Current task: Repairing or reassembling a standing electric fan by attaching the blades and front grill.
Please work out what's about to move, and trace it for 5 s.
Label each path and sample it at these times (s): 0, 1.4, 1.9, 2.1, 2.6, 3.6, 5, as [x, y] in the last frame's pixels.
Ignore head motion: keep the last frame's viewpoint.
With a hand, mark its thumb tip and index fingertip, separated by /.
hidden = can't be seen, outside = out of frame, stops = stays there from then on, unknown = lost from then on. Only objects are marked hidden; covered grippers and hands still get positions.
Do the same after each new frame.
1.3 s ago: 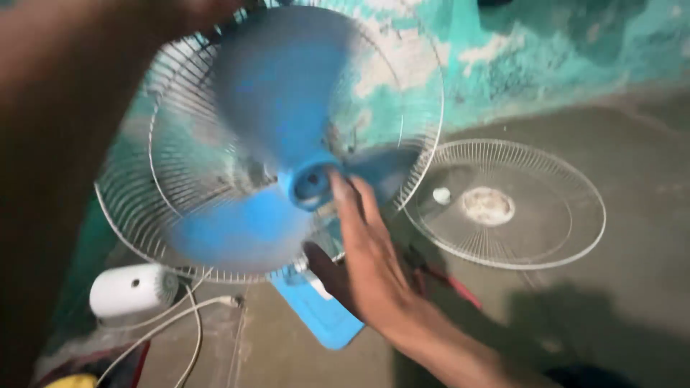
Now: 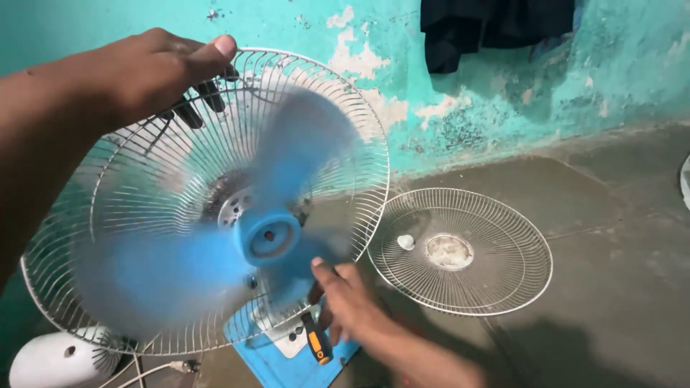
electric fan with rear wire grill: [232, 205] [249, 206] [246, 208] [253, 209] [249, 207] stops
white blade cap nut: [405, 242] [405, 242] [399, 284] [365, 253] [262, 239] [274, 236] [249, 237]
left hand: [229, 45]/[229, 72] [263, 118]/[234, 74] [240, 122]/[234, 79] [246, 111]/[230, 83] [229, 117]/[222, 80] [233, 115]/[224, 75] [220, 118]/[223, 83]
right hand: [319, 259]/[322, 288] [416, 324]/[415, 299] [400, 301]/[407, 290] [367, 267]/[375, 248] [272, 251]/[287, 236] [300, 225]/[284, 250] [308, 267]/[282, 247]

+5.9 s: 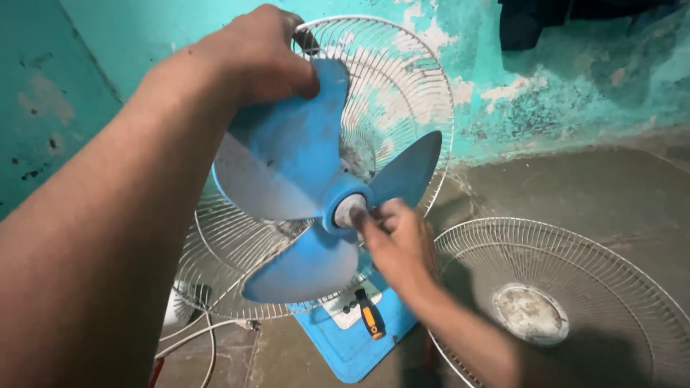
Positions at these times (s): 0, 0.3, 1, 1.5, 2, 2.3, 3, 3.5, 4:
blue three-blade fan propeller: [346, 205] [344, 200] [345, 204] [343, 200] [346, 200] [355, 192] [343, 192] [345, 195] [346, 198]
electric fan with rear wire grill: [321, 183] [318, 178] [320, 180] [318, 178] [321, 178] [329, 168] [316, 169] [320, 171] [323, 174]
white blade cap nut: [349, 211] [348, 205] [348, 210] [347, 207] [350, 205] [357, 198] [347, 198] [352, 203] [353, 205]
left hand: [304, 89]/[296, 50] [301, 85]/[298, 44] [304, 89]/[298, 43] [300, 83]/[294, 47] [304, 84]/[299, 45] [308, 79]/[291, 62] [279, 72]/[260, 45] unknown
right hand: [350, 220]/[366, 211] [349, 224]/[367, 201] [345, 212]/[362, 224] [333, 208]/[357, 199] [335, 217]/[353, 215] [354, 194]/[356, 223] [345, 207]/[369, 198] [350, 221]/[370, 199] [341, 219]/[360, 204]

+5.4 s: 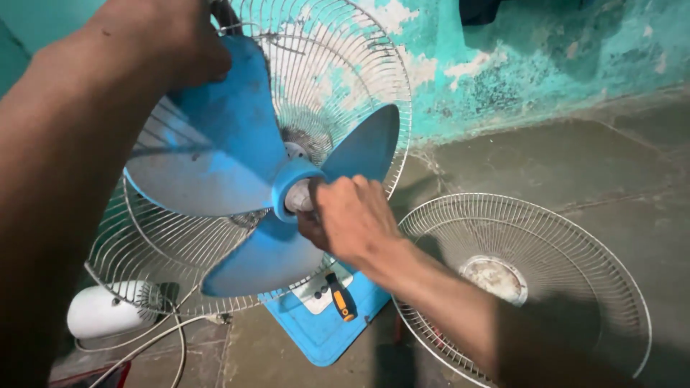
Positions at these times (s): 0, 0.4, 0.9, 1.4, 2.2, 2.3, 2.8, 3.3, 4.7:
left hand: [210, 64]/[208, 15] [211, 62]/[211, 16] [213, 64]/[213, 16] [213, 60]/[217, 12] [216, 59]/[216, 20] [214, 58]/[216, 18] [216, 64]/[217, 23] [218, 69]/[218, 37] [209, 62]/[213, 38]
right hand: [303, 216]/[317, 212] [295, 204]/[303, 226] [299, 196]/[297, 225] [296, 203]/[311, 228] [301, 193]/[295, 222] [303, 192]/[312, 217] [306, 189]/[303, 208] [315, 177]/[304, 204] [297, 200]/[303, 211]

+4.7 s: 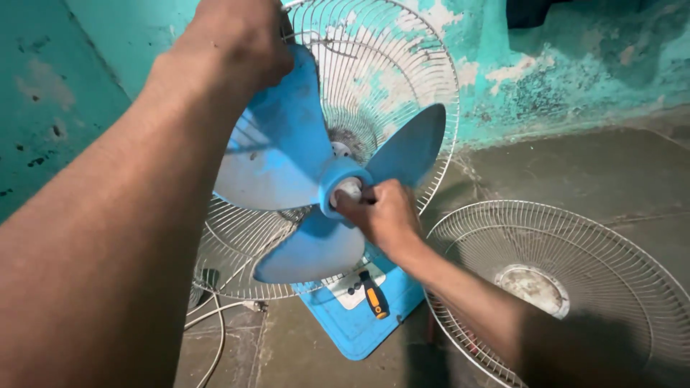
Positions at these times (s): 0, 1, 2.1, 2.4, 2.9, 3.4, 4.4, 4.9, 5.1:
blue three-blade fan propeller: [345, 188] [344, 190] [337, 189] [338, 193] [337, 189] [339, 193] [353, 190] [369, 186] [375, 182]
electric fan with rear wire grill: [326, 165] [329, 167] [322, 168] [322, 169] [323, 167] [329, 171] [329, 161] [342, 162] [344, 163]
white blade cap nut: [348, 192] [343, 196] [338, 197] [337, 201] [335, 200] [339, 203] [358, 195] [377, 189] [384, 185]
front wire grill with center badge: [532, 292] [532, 292] [532, 292] [532, 292] [532, 292] [532, 292] [545, 292] [554, 278] [563, 275]
left hand: [266, 57]/[271, 35] [270, 60]/[275, 30] [281, 69]/[275, 41] [280, 68]/[272, 34] [282, 66]/[281, 40] [286, 74]/[278, 50] [297, 72]/[286, 47] [374, 20]/[313, 70] [392, 16]/[333, 54]
right hand: [339, 193]/[343, 204] [351, 186]/[354, 220] [337, 200]/[356, 204] [338, 198]/[342, 228] [336, 187]/[339, 212] [342, 190]/[340, 206] [447, 353]/[449, 321] [471, 323]/[470, 318] [480, 330]/[485, 319]

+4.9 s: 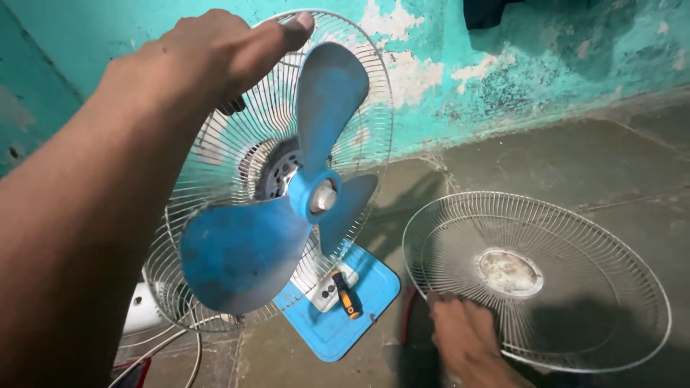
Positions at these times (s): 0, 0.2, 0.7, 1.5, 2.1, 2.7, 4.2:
blue three-blade fan propeller: [315, 194] [321, 190] [317, 186] [292, 215] [263, 208] [251, 214] [253, 207]
electric fan with rear wire grill: [280, 172] [284, 173] [282, 164] [262, 185] [242, 178] [226, 177] [224, 175]
white blade cap nut: [323, 196] [330, 192] [325, 189] [300, 217] hidden hidden hidden
front wire grill with center badge: [509, 273] [518, 269] [517, 269] [505, 254] [265, 321] [259, 239] [240, 245]
left hand: [293, 28]/[244, 80] [310, 24]/[264, 63] [306, 16]/[285, 25] [258, 22]/[237, 63] outside/[223, 43] [255, 44]/[237, 57] [255, 94]/[249, 22]
right hand: [438, 323]/[437, 318] [447, 330]/[452, 318] [452, 338]/[451, 325] [518, 208]/[524, 201] [259, 47]/[298, 74] [222, 10]/[273, 30] outside/[273, 27]

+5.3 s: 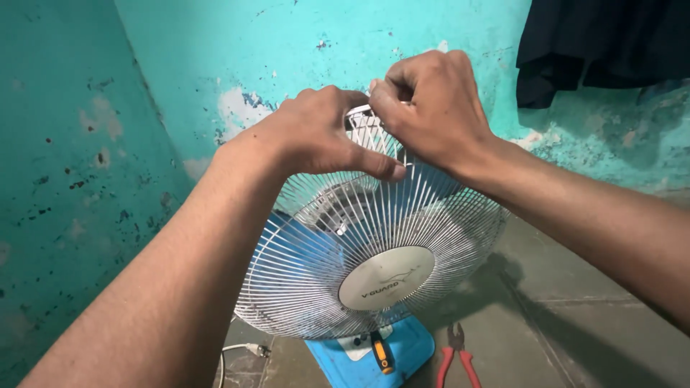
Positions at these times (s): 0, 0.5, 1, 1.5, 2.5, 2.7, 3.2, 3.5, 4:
electric fan with rear wire grill: [345, 213] [343, 208] [348, 205] [348, 206] [338, 214] [343, 218] [342, 222] [352, 226] [354, 227]
front wire grill with center badge: [386, 277] [388, 280] [399, 277] [396, 287] [389, 294] [372, 306] [379, 300] [393, 300] [395, 299]
red-handled pliers: [456, 356] [456, 356] [456, 356] [456, 356] [456, 356] [456, 356] [456, 356] [456, 363] [456, 370]
left hand: [390, 183]/[356, 119] [382, 185]/[364, 119] [376, 129]/[370, 111] [371, 107]/[373, 109] [356, 111]/[350, 107] [366, 111]/[358, 103] [372, 122]/[361, 116] [380, 127]/[369, 118] [382, 130]/[371, 123]
right hand: [377, 86]/[399, 114] [373, 146]/[390, 114] [387, 109]/[393, 116] [407, 112]/[404, 113] [432, 99]/[432, 101] [500, 127]/[500, 125] [454, 354]/[456, 348] unknown

